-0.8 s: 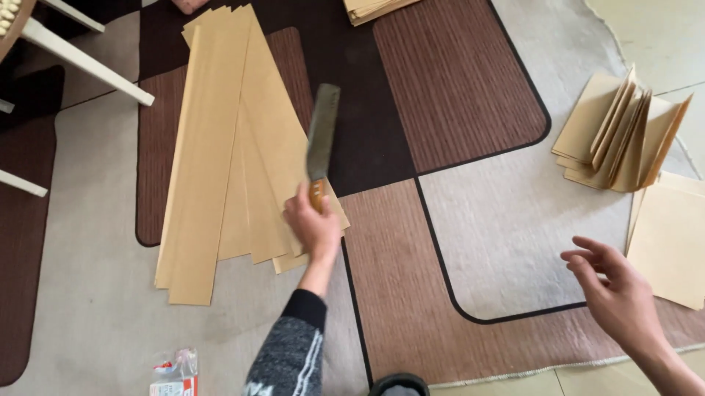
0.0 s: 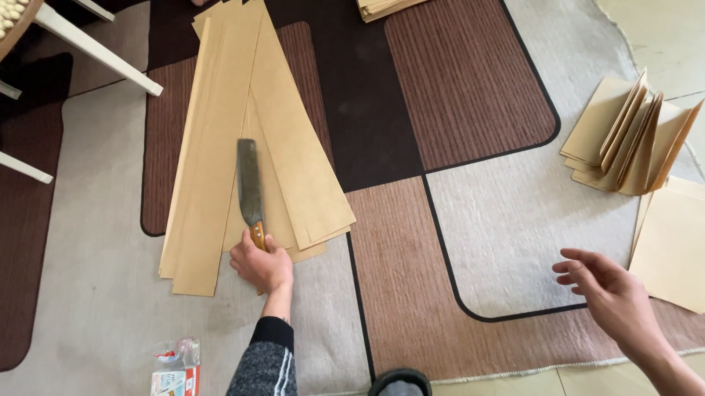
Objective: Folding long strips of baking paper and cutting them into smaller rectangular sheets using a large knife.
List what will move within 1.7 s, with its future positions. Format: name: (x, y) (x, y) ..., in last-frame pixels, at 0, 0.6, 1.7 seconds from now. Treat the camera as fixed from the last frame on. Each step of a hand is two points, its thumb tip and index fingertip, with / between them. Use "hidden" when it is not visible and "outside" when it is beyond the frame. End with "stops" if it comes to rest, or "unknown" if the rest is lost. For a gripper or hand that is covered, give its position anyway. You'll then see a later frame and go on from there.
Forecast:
large knife with wooden handle: (252, 211) (262, 228) (262, 228)
long strip of brown baking paper: (291, 123) (291, 123) (432, 191)
left hand: (267, 241)/(249, 231) (339, 228)/(324, 188) (482, 244)/(487, 252)
right hand: (572, 267)/(564, 257) (560, 264)/(550, 257) (564, 255)/(549, 266)

